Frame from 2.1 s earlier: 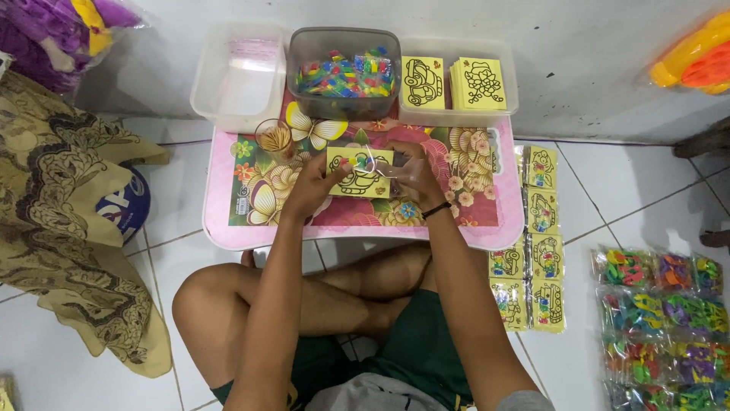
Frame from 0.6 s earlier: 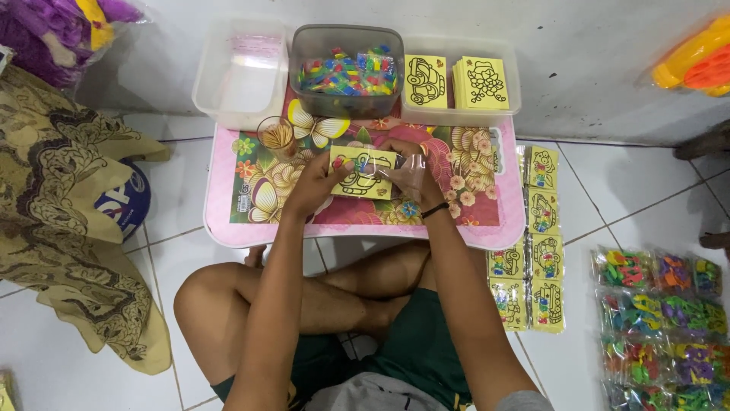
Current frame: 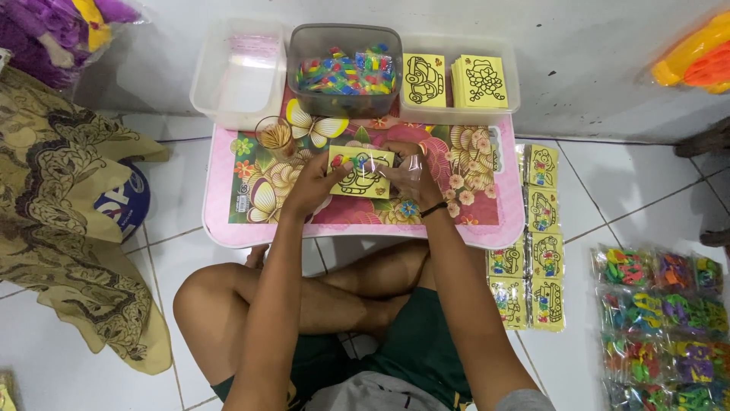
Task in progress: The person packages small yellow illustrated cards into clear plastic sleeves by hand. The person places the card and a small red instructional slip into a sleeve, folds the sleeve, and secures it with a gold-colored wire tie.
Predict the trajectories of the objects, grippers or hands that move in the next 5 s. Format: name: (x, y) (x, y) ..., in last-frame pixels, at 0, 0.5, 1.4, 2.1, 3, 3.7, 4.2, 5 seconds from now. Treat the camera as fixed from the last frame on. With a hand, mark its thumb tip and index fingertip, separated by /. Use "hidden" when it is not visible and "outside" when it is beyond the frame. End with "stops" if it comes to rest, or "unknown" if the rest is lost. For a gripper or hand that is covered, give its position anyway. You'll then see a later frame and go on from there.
yellow car card in clear sleeve: (360, 171) (353, 164) (350, 164) (342, 173) (353, 172) (348, 162) stops
thin wooden stick: hidden hidden hidden hidden hidden (419, 132) (404, 135) (397, 138)
left hand: (341, 168)/(348, 159) (336, 161)/(341, 147) (334, 162)/(336, 147) (333, 165)/(325, 174) (339, 167)/(342, 154) (334, 160)/(337, 146) stops
right hand: (370, 166)/(372, 159) (399, 138)/(400, 145) (456, 115)/(460, 108) (302, 144)/(292, 141) (290, 138)/(289, 137) (431, 129)/(432, 131) (425, 127)/(425, 134) (414, 136)/(412, 136)

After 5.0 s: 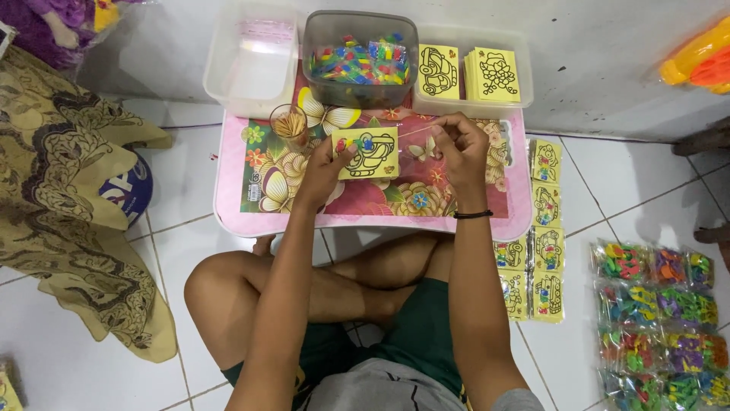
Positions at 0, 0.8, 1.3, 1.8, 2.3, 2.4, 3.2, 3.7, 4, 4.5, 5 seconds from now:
yellow car card in clear sleeve: (366, 153) (391, 147) (389, 148) (370, 153) (366, 152) (365, 150) stops
thin wooden stick: hidden hidden hidden (379, 100) (424, 146) (415, 143) (396, 139) (391, 142) hidden hidden hidden
left hand: (349, 149)/(354, 135) (348, 168)/(356, 161) (350, 168)/(360, 147) (356, 150)/(361, 141) (350, 147)/(353, 139) (349, 146)/(352, 138) (349, 141)/(353, 133) (355, 144)/(357, 137) (367, 157)/(360, 141) (363, 153)/(354, 136) (360, 153)/(353, 135)
right hand: (436, 127)/(434, 127) (308, 140)/(302, 138) (304, 142)/(305, 137) (395, 91)/(399, 90) (448, 140)/(448, 138) (432, 139)/(430, 136) (397, 141)/(398, 136) (388, 148)/(391, 139) (388, 147)/(390, 140) (415, 144)/(406, 152) (424, 135)/(385, 140)

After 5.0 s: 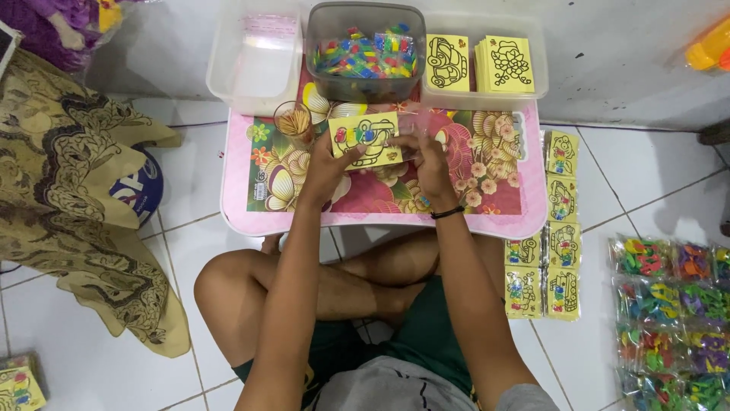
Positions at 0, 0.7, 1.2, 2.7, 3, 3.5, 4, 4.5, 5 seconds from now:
yellow car card in clear sleeve: (366, 140) (362, 137) (369, 132) (379, 164) (381, 163) (385, 157) (380, 156) (377, 155) (434, 152)
left hand: (362, 149)/(355, 131) (358, 145)/(350, 131) (363, 150)/(359, 138) (357, 146)/(355, 129) (351, 141)/(356, 135) (363, 150)/(360, 133) (358, 149)/(358, 149) (356, 143)/(357, 143) (353, 135)/(362, 141)
right hand: (427, 130)/(388, 135) (405, 140)/(406, 150) (399, 135)/(428, 124) (404, 136)/(402, 126) (403, 131)/(401, 139) (406, 127)/(409, 146) (401, 140)/(419, 116) (400, 134)/(412, 115) (459, 131)/(465, 132)

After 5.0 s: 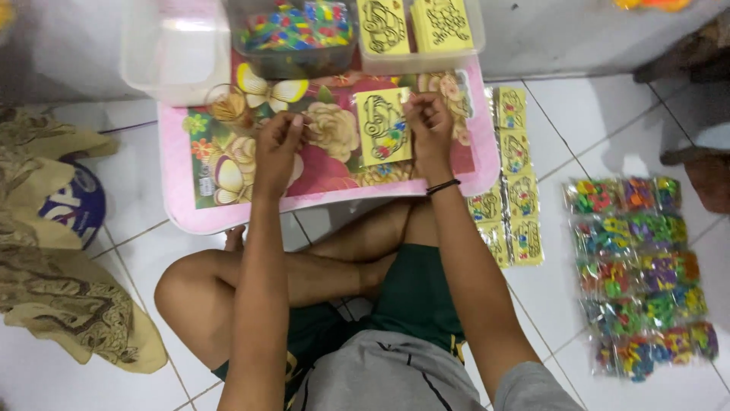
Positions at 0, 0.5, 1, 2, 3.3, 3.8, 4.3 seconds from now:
yellow car card in clear sleeve: (384, 126) (555, 164) (529, 231) (530, 229) (523, 241) stops
left hand: (298, 119)/(309, 124) (298, 128)/(307, 131) (297, 123)/(304, 130) (306, 123)/(311, 129) (294, 127)/(302, 124) (305, 138)/(304, 113) (292, 117)/(301, 122)
right hand: (407, 101)/(413, 102) (577, 159)/(580, 159) (544, 222)/(548, 224) (511, 226)/(526, 217) (165, 52)/(154, 46) (193, 71)/(186, 60) outside

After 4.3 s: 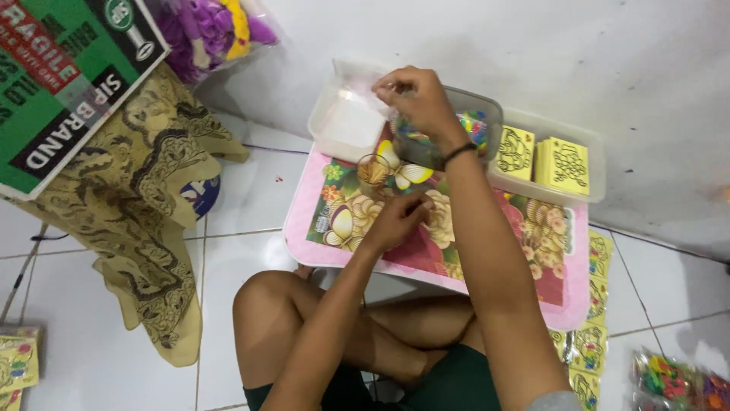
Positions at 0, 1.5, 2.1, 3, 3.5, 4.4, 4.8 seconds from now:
clear plastic sleeve: (363, 82) (448, 230) (448, 229) (445, 218) (442, 221) (435, 224) (437, 226)
left hand: (430, 205)/(433, 211) (438, 223)/(440, 223) (439, 229)/(431, 228) (438, 222)/(440, 222) (445, 221)/(441, 219) stops
right hand: (377, 95)/(377, 86) (457, 223)/(460, 222) (467, 220)/(466, 219) (462, 218)/(462, 222) (520, 200)/(516, 194) (517, 166)/(532, 172) (533, 162)/(539, 171)

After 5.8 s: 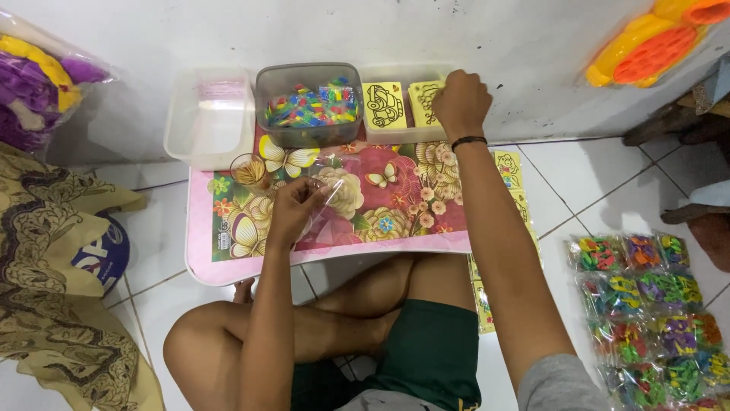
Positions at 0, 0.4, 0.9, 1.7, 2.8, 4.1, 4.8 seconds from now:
clear plastic sleeve: (326, 198) (327, 198) (324, 198) (331, 217) (328, 227) (340, 192) (366, 154)
yellow flower card with white back: (429, 103) (395, 120) (380, 141) (366, 169) (371, 178) (378, 176) (371, 155)
left hand: (326, 190)/(323, 194) (328, 191)/(325, 193) (331, 202)/(323, 200) (333, 206)/(328, 209) (334, 211)/(335, 191) (279, 175)/(321, 179) (293, 172)/(311, 168)
right hand: (450, 95)/(451, 98) (419, 116)/(417, 107) (395, 151)/(402, 124) (386, 160)/(388, 143) (383, 159)/(382, 149) (399, 179)/(387, 169) (409, 185)/(376, 151)

